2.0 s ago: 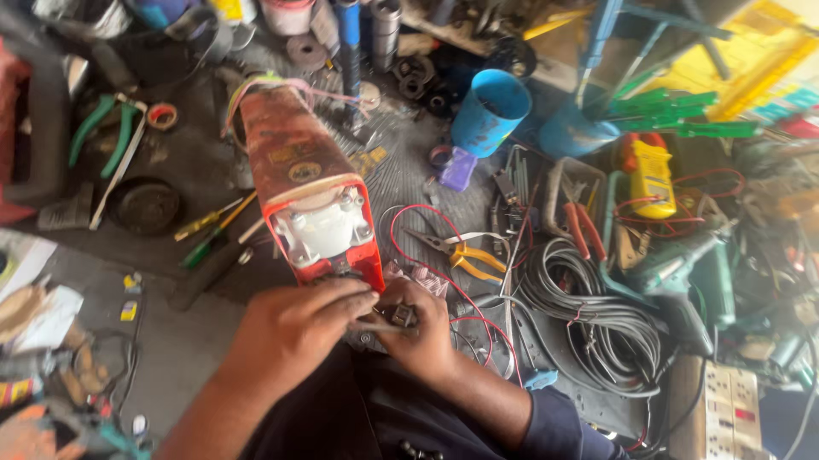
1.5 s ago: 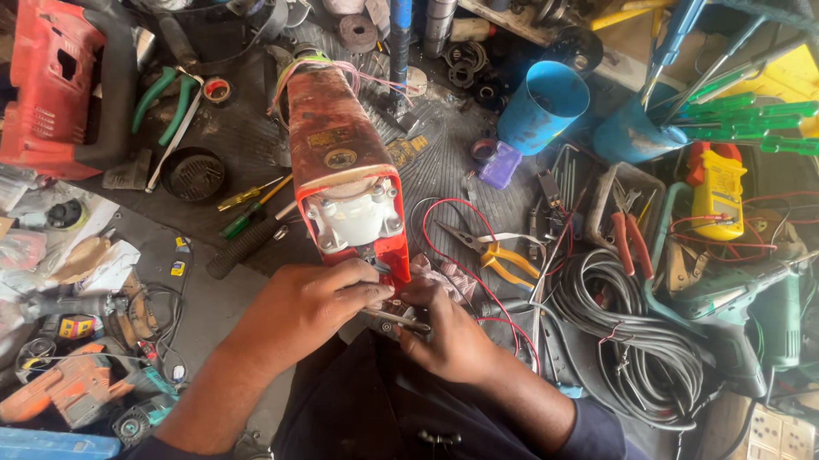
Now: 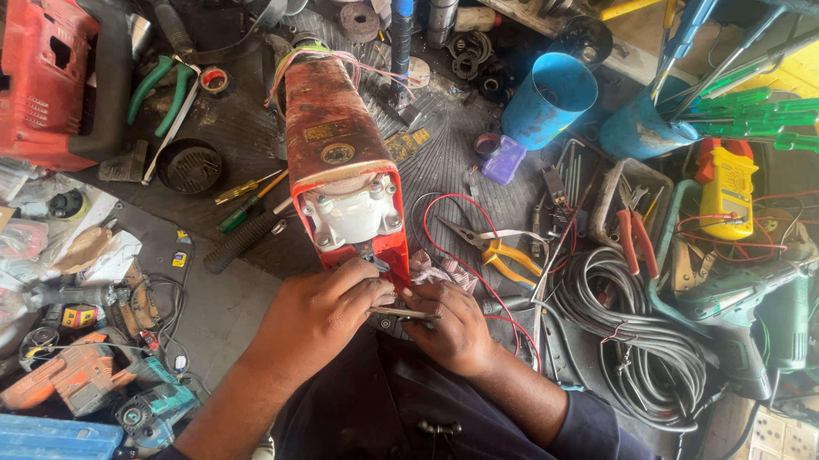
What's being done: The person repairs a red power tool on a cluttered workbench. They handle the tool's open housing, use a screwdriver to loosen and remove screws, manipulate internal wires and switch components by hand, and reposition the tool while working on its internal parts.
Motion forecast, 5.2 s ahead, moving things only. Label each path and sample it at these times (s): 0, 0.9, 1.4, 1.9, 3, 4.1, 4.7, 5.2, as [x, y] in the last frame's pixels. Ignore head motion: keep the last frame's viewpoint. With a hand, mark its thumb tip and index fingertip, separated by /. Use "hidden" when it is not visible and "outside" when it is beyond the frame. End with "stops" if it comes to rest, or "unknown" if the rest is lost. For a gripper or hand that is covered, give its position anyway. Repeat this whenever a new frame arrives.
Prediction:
green-handled screwdriver: [386, 310] [390, 310] [384, 302] [380, 304] [376, 325] [371, 310] [378, 300] [352, 304]
black switch component: [399, 304] [400, 302] [401, 309] [397, 312] [417, 303] [424, 302] [423, 304] [412, 297]
left hand: [376, 304]/[380, 289] [379, 300]/[385, 289] [375, 300]/[386, 289] [376, 312]/[376, 295] [367, 312]/[383, 291] [379, 315]/[379, 294] [391, 304]/[388, 292] [363, 300]/[363, 275]
right hand: [405, 323]/[408, 294] [403, 320]/[406, 297] [405, 319]/[413, 295] [408, 312]/[413, 299] [411, 315]/[434, 289] [411, 313]/[433, 290] [408, 318]/[432, 295] [405, 313]/[415, 286]

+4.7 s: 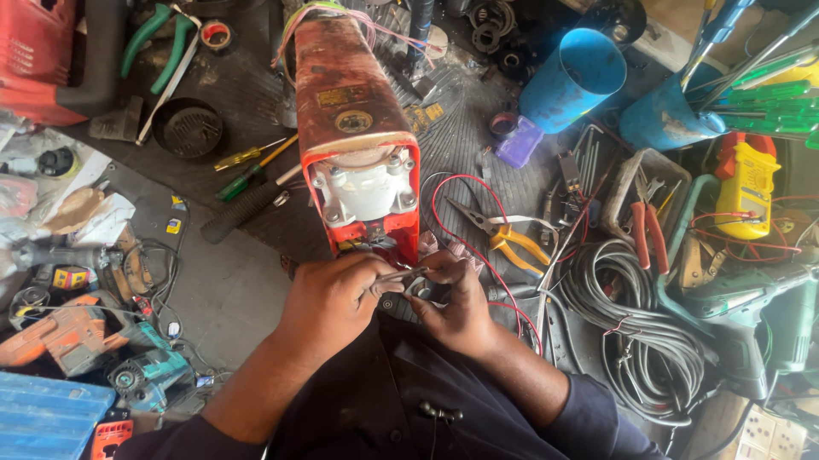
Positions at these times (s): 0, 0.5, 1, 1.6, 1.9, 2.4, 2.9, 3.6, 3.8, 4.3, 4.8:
green-handled screwdriver: [384, 280] [358, 283] [365, 301] [335, 299] [332, 315] [294, 310] [288, 305] [244, 317] [294, 335] [402, 341] [380, 301]
black switch component: [427, 286] [418, 279] [423, 271] [402, 273] [408, 281] [400, 274] [393, 271] [389, 268] [390, 270] [412, 262] [411, 271]
left hand: [397, 285]/[394, 273] [369, 279]/[372, 253] [374, 284]/[368, 252] [371, 294]/[362, 254] [367, 316]/[356, 252] [327, 306]/[356, 271] [326, 314]/[352, 295] [291, 306]/[301, 291] [324, 332]/[336, 318] [413, 348]/[411, 305] [398, 275]/[378, 254]
right hand: [411, 299]/[438, 277] [410, 294]/[422, 267] [401, 269]/[430, 258] [384, 279]/[413, 256] [402, 298]/[419, 264] [388, 280]/[409, 258] [381, 276]/[406, 252] [384, 275]/[405, 251] [380, 279]/[406, 253] [407, 274]/[411, 251] [402, 263]/[432, 226]

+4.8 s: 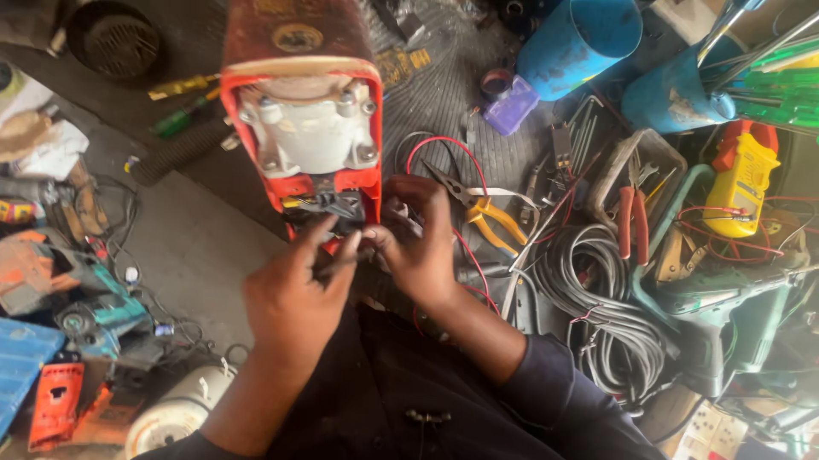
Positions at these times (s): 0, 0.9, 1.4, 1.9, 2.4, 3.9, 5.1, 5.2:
green-handled screwdriver: [328, 268] [326, 248] [311, 284] [335, 299] [342, 315] [337, 296] [315, 279] [317, 282]
black switch component: [369, 238] [361, 255] [346, 216] stops
left hand: [353, 240]/[329, 215] [356, 220]/[328, 216] [350, 266]/[331, 252] [362, 285]/[356, 238] [361, 302]/[358, 236] [367, 296]/[356, 238] [358, 264]/[322, 218] [359, 264]/[323, 219]
right hand: [359, 227]/[398, 188] [356, 264]/[380, 258] [352, 239]/[382, 211] [368, 236]/[372, 184] [366, 231]/[363, 188] [356, 246]/[383, 163] [341, 249]/[374, 174] [342, 249]/[373, 175]

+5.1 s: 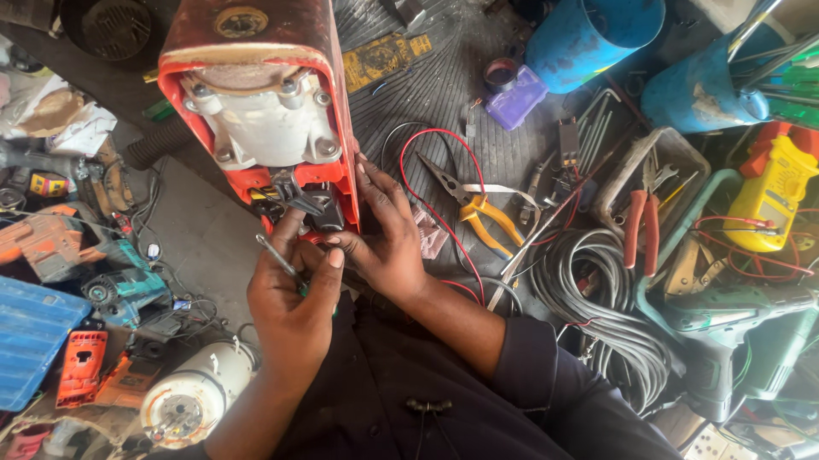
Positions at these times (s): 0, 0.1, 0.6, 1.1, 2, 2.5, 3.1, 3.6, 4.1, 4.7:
red power tool: [262, 89] [260, 89] [261, 96] [269, 64] stops
green-handled screwdriver: [292, 272] [294, 275] [268, 263] [282, 263] [292, 306] [312, 295] [310, 283] [303, 274] [307, 246] [291, 270]
black switch component: [322, 211] [322, 211] [322, 211] [322, 211] [329, 248] [320, 241] [326, 245] [326, 241] [338, 248] [316, 274]
left hand: [337, 259]/[303, 210] [338, 259]/[303, 211] [301, 227]/[287, 216] [311, 256]/[303, 239] [295, 326]/[297, 301] [305, 328]/[298, 320] [306, 305]/[306, 301] [294, 306]/[286, 307] [304, 282]/[295, 285] [275, 309]/[270, 300]
right hand: [325, 242]/[361, 167] [326, 242]/[360, 167] [325, 239]/[360, 175] [336, 241]/[351, 230] [370, 266]/[361, 244] [352, 201]/[313, 243] [365, 219]/[324, 247] [358, 227]/[324, 242] [357, 241]/[323, 247] [298, 313]/[299, 285]

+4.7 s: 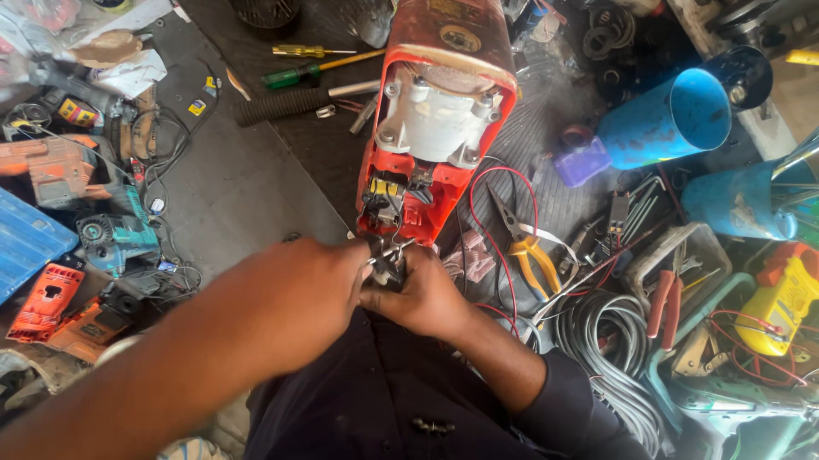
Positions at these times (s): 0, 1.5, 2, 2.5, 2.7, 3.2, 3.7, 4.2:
green-handled screwdriver: [376, 258] [362, 240] [361, 253] [307, 235] [335, 254] [401, 252] [367, 207] [363, 236]
black switch component: [389, 268] [371, 276] [387, 266] [409, 261] [408, 254] [397, 242] [408, 221] [413, 218]
left hand: [355, 289]/[347, 280] [282, 268]/[353, 240] [300, 294]/[361, 240] [280, 264]/[310, 223] [342, 262]/[360, 226] [377, 250]/[399, 222] [391, 210]/[355, 203] [396, 231]/[395, 200]
right hand: [357, 300]/[363, 274] [362, 293]/[383, 265] [381, 283]/[408, 263] [400, 267]/[409, 258] [404, 262]/[402, 247] [397, 266]/[416, 252] [412, 241]/[431, 240] [417, 235]/[433, 230]

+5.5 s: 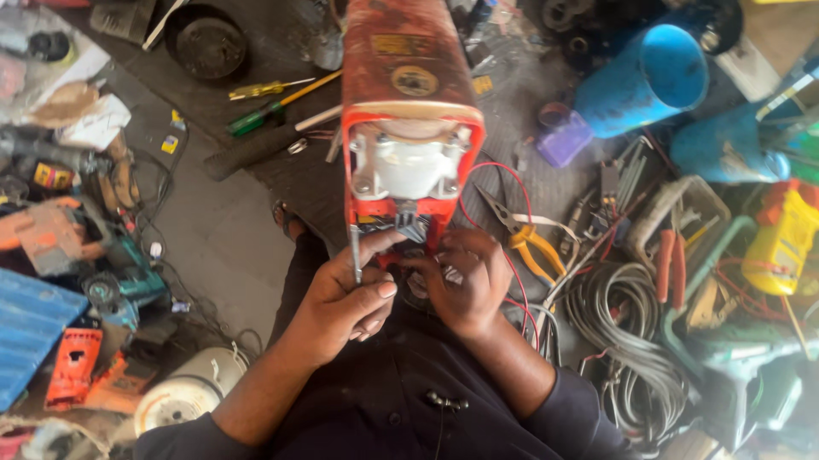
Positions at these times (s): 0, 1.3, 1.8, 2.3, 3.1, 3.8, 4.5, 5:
red power tool: [408, 112] [408, 112] [408, 112] [408, 112] [408, 112] [408, 112] [392, 148] [384, 162]
green-handled screwdriver: [357, 266] [387, 296] [388, 300] [394, 304] [397, 300] [376, 314] [387, 294] [365, 282]
black switch component: [412, 250] [414, 246] [407, 246] [410, 254] [406, 243] [410, 241] [397, 232] [392, 237]
left hand: [386, 288]/[400, 238] [409, 304]/[396, 242] [408, 307]/[390, 246] [407, 308]/[393, 248] [399, 310]/[386, 240] [393, 304]/[384, 256] [410, 297]/[383, 233] [389, 284]/[381, 237]
right hand: [412, 257]/[447, 256] [411, 263]/[426, 243] [404, 260]/[422, 246] [408, 270]/[427, 244] [407, 259]/[450, 248] [409, 253]/[454, 211] [404, 263]/[425, 228] [389, 260]/[416, 231]

